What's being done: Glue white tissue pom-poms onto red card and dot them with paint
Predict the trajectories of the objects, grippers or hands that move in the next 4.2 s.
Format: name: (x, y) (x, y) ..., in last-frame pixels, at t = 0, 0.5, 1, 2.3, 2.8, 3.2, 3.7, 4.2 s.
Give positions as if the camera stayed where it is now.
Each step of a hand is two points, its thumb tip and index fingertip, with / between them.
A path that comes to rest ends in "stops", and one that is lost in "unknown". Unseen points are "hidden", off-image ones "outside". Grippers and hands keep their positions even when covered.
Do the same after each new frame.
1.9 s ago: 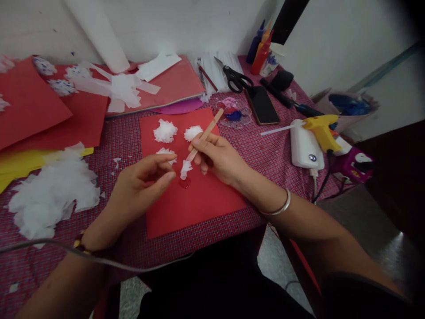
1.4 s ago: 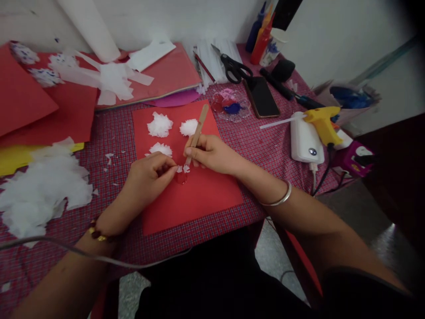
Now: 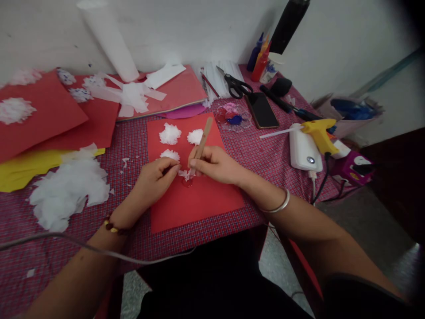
wooden craft stick: (203, 144) (198, 150) (205, 140) (211, 135) (214, 135) (215, 138) (210, 149) (209, 144)
small white tissue piece: hidden hidden hidden hidden (98, 196) (100, 185) (164, 160) (163, 156)
left hand: (178, 167)/(180, 172) (185, 173)/(185, 175) (186, 173)/(187, 178) (88, 191)/(88, 195) (106, 202)/(105, 196) (93, 181)/(95, 189) (163, 155)/(157, 161) (163, 157)/(157, 148)
right hand: (187, 163)/(191, 168) (188, 164)/(190, 168) (194, 154)/(196, 159) (195, 146)/(199, 154) (193, 148)/(195, 155) (191, 149)/(191, 155) (187, 156)/(178, 155) (191, 147)/(183, 147)

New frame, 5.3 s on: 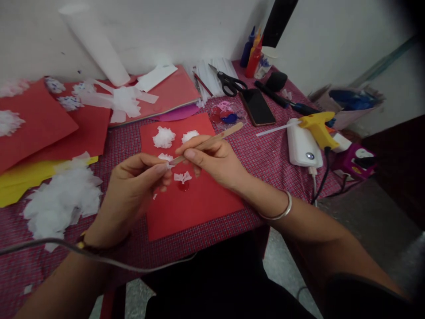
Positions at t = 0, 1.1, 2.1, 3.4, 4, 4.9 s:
wooden craft stick: (207, 144) (203, 148) (182, 152) (203, 140) (203, 147) (199, 146)
small white tissue piece: (169, 165) (192, 176) (180, 180) hidden hidden hidden
small white tissue piece: hidden hidden hidden (78, 162) (158, 161) (161, 160)
left hand: (170, 165)/(167, 168) (179, 177)/(178, 181) (176, 169)/(174, 181) (74, 164)/(70, 166) (159, 163)/(154, 157) (160, 164)/(153, 163)
right hand: (182, 152)/(180, 151) (191, 162)/(194, 164) (178, 165)/(183, 170) (191, 146)/(193, 156) (180, 153)/(175, 155) (179, 148)/(174, 151)

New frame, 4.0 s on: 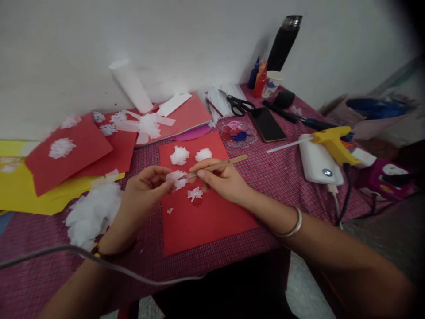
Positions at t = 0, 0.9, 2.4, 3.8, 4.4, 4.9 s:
wooden craft stick: (215, 167) (212, 166) (218, 159) stops
small white tissue piece: (175, 178) (179, 179) (206, 186) hidden hidden hidden
left hand: (176, 180)/(172, 175) (178, 182)/(172, 181) (194, 190)/(193, 197) (117, 180)/(118, 177) (104, 168)/(108, 170) (108, 176)/(108, 179)
right hand: (195, 172)/(191, 174) (195, 169)/(190, 170) (204, 165)/(207, 174) (205, 164)/(205, 172) stops

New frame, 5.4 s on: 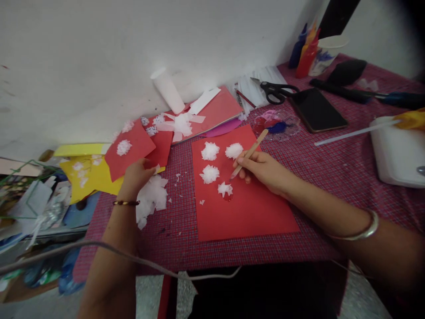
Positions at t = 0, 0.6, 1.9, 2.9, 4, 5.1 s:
wooden craft stick: (249, 154) (249, 153) (242, 165) (242, 162) (252, 152) (238, 167)
small white tissue piece: (157, 168) (151, 165) (204, 172) (208, 171) (235, 178) (229, 188)
left hand: (158, 168)/(154, 168) (156, 162)/(151, 164) (208, 174)/(210, 172) (207, 173)/(210, 174) (229, 193)/(229, 183) unknown
right hand: (234, 158)/(235, 167) (235, 159)/(234, 167) (225, 170)/(217, 170) (228, 161)/(220, 167) (237, 145)/(238, 161) (227, 178)/(231, 184)

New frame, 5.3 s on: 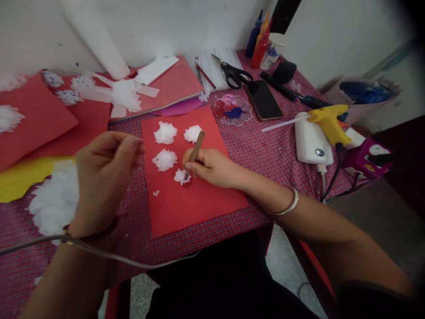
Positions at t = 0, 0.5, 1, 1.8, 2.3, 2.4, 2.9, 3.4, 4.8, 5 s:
wooden craft stick: (195, 153) (206, 141) (206, 140) (204, 141) (203, 143) (203, 143) (204, 139) (206, 142) (207, 141) (204, 144)
small white tissue piece: hidden hidden hidden (159, 156) (164, 158) (164, 158) (164, 157) (170, 156) (198, 174) (197, 177)
left hand: (143, 145)/(149, 151) (147, 163)/(163, 152) (149, 165)/(155, 158) (157, 157)/(157, 164) (164, 160)/(164, 166) (165, 160)/(164, 167) (167, 165)/(167, 163) (165, 162)/(169, 160) (180, 176)/(180, 181) (178, 178)/(177, 181)
right hand: (185, 166)/(190, 171) (194, 143)/(194, 152) (193, 143)/(194, 151) (188, 143)/(184, 147) (188, 145)/(182, 150) (188, 146)/(182, 151) (192, 139)/(187, 143) (191, 134)/(184, 150) (197, 148)/(199, 154) (195, 154)/(198, 158)

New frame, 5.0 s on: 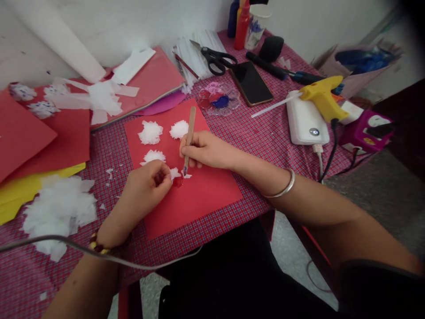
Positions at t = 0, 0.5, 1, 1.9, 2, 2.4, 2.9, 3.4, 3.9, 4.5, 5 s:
wooden craft stick: (189, 140) (184, 147) (195, 132) (195, 131) (188, 134) (184, 146) (185, 142) (189, 142) (190, 132) (190, 138) (186, 144)
small white tissue piece: (187, 175) (175, 176) hidden hidden hidden hidden hidden hidden hidden hidden hidden
small white tissue piece: hidden hidden hidden (105, 165) (131, 164) (148, 162) (146, 163) (162, 170) (173, 160) (180, 171) (176, 174)
right hand: (182, 151)/(183, 155) (175, 158)/(179, 165) (183, 138)/(185, 144) (177, 135)/(172, 139) (175, 139)/(166, 141) (169, 152)/(160, 155) (170, 146)/(162, 149) (172, 142)/(163, 155) (177, 134)/(177, 144) (181, 150)/(184, 157) (177, 156)/(181, 163)

